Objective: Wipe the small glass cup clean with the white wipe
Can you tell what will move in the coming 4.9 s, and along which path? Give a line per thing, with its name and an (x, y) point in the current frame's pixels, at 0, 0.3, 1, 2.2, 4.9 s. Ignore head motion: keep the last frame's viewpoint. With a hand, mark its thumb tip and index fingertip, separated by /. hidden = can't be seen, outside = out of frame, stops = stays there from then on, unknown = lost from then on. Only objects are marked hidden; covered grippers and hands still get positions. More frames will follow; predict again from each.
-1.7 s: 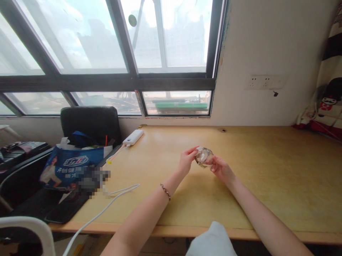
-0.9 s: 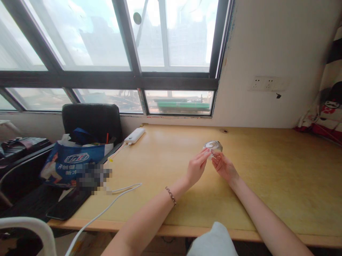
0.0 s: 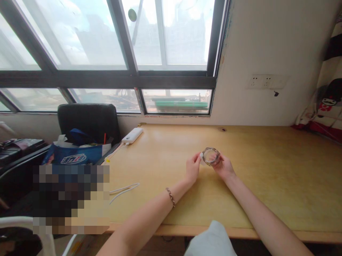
small faceted glass cup: (211, 156) (208, 161) (212, 155) (205, 158) (202, 153)
white wipe: (201, 156) (202, 155) (212, 159) (214, 162) (200, 156)
left hand: (202, 156)/(203, 153) (201, 154)/(202, 153) (215, 173)/(223, 171) (215, 170)/(222, 170) (197, 154)/(199, 153)
right hand: (217, 151)/(217, 154) (213, 154)/(212, 158) (218, 152)/(218, 154) (212, 155)/(211, 157) (218, 149)/(219, 142)

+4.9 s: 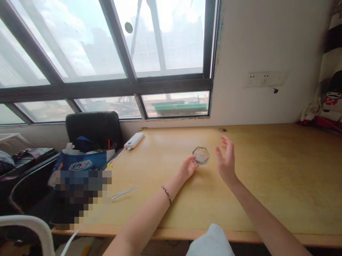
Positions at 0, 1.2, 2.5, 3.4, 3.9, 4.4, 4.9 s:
small faceted glass cup: (201, 155) (202, 162) (205, 159) stops
white wipe: (199, 159) hidden (205, 162) (207, 162) (205, 162) (202, 158) (205, 162)
left hand: (195, 157)/(198, 155) (202, 161)/(202, 161) (207, 166)/(202, 164) (208, 166)/(211, 166) (207, 166)/(203, 167) (208, 167)/(209, 162) (210, 168)/(209, 167)
right hand: (215, 151)/(216, 144) (207, 161)/(207, 157) (210, 158)/(211, 155) stops

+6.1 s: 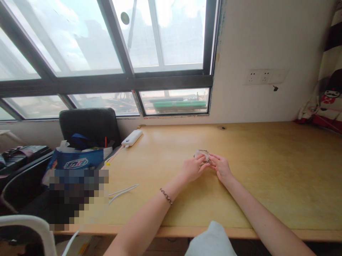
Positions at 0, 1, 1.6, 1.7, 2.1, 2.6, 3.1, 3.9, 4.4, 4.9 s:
small faceted glass cup: (203, 157) (206, 154) (204, 156) (203, 155) (203, 154) (233, 141) (251, 141) (252, 142) (252, 142) (255, 142)
white wipe: (202, 156) (201, 152) (197, 162) (197, 161) (197, 161) (202, 159) (203, 159) (203, 157) (202, 154) (200, 154)
left hand: (209, 165)/(208, 158) (202, 159)/(201, 152) (199, 155)/(203, 157) (198, 154)/(201, 156) (198, 153)/(202, 157) (204, 160)/(204, 159) (205, 159)/(205, 159) (206, 165)/(204, 154) (198, 154)/(202, 154) (197, 153)/(203, 155)
right hand: (209, 157)/(209, 155) (213, 154)/(212, 152) (213, 153)/(211, 150) (210, 155)/(211, 148) (204, 162)/(202, 159) (233, 146)/(232, 144) (251, 145)/(251, 143) (252, 145)/(252, 143) (253, 146)/(254, 142) (202, 156)/(202, 156)

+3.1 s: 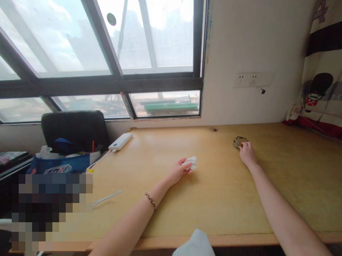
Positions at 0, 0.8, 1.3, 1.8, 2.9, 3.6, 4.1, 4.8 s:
white wipe: (191, 163) (191, 161) (191, 158) (188, 158) (192, 162) (186, 159) (189, 158) (195, 163)
left hand: (192, 163)/(193, 163) (194, 170)/(192, 158) (186, 158)/(191, 158) (185, 157)/(192, 159) (188, 162)/(190, 161) (185, 161)/(183, 157) (185, 159)/(186, 158) (191, 167)/(192, 165)
right hand: (240, 147)/(241, 145) (242, 147)/(242, 145) (243, 148)/(243, 144) (189, 161)/(190, 160) (199, 158)/(200, 164) (185, 173)/(188, 160) (197, 160)/(197, 163) (200, 158)/(207, 153)

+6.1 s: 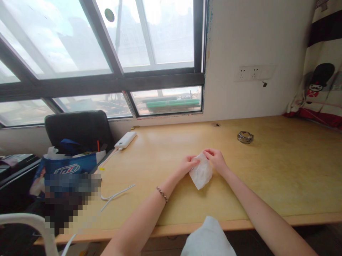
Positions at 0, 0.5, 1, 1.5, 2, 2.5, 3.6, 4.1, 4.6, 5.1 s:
white wipe: (201, 171) (203, 173) (201, 169) (201, 162) (200, 157) (199, 157) (199, 155) (200, 156) (204, 156) (201, 164)
left hand: (201, 162)/(202, 162) (203, 164)/(202, 154) (199, 160)/(199, 164) (196, 156)/(197, 159) (193, 154)/(196, 157) (192, 152)/(195, 157) (192, 155)/(193, 154) (190, 157)/(190, 157) (195, 162)/(199, 162) (198, 154)/(204, 158)
right hand: (204, 153)/(202, 153) (203, 155)/(204, 155) (201, 158)/(200, 159) (205, 152)/(203, 152) (208, 150)/(209, 150) (207, 151)/(207, 149) unknown

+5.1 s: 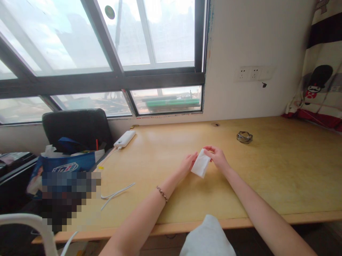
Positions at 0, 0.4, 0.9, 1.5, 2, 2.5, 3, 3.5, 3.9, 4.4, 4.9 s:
white wipe: (201, 164) (200, 167) (207, 158) (204, 166) (204, 159) (198, 156) (202, 155) (202, 155) (195, 153) (196, 151) (200, 154)
left hand: (198, 153)/(204, 158) (202, 158)/(204, 164) (203, 160)/(204, 166) (202, 158)/(208, 159) (205, 162)/(209, 168) (203, 160)/(206, 160) (206, 166)/(207, 167) (204, 166)/(206, 167) (199, 159)/(201, 159) (201, 161)/(203, 161) (203, 164)/(204, 165)
right hand: (205, 151)/(204, 149) (202, 158)/(201, 158) (211, 147)/(210, 149) (205, 152)/(203, 156) (210, 147)/(209, 146) (206, 149)/(195, 155) (210, 145)/(200, 148) (212, 144)/(205, 143) (206, 149)/(203, 144) (202, 152)/(195, 153) (202, 154)/(195, 157)

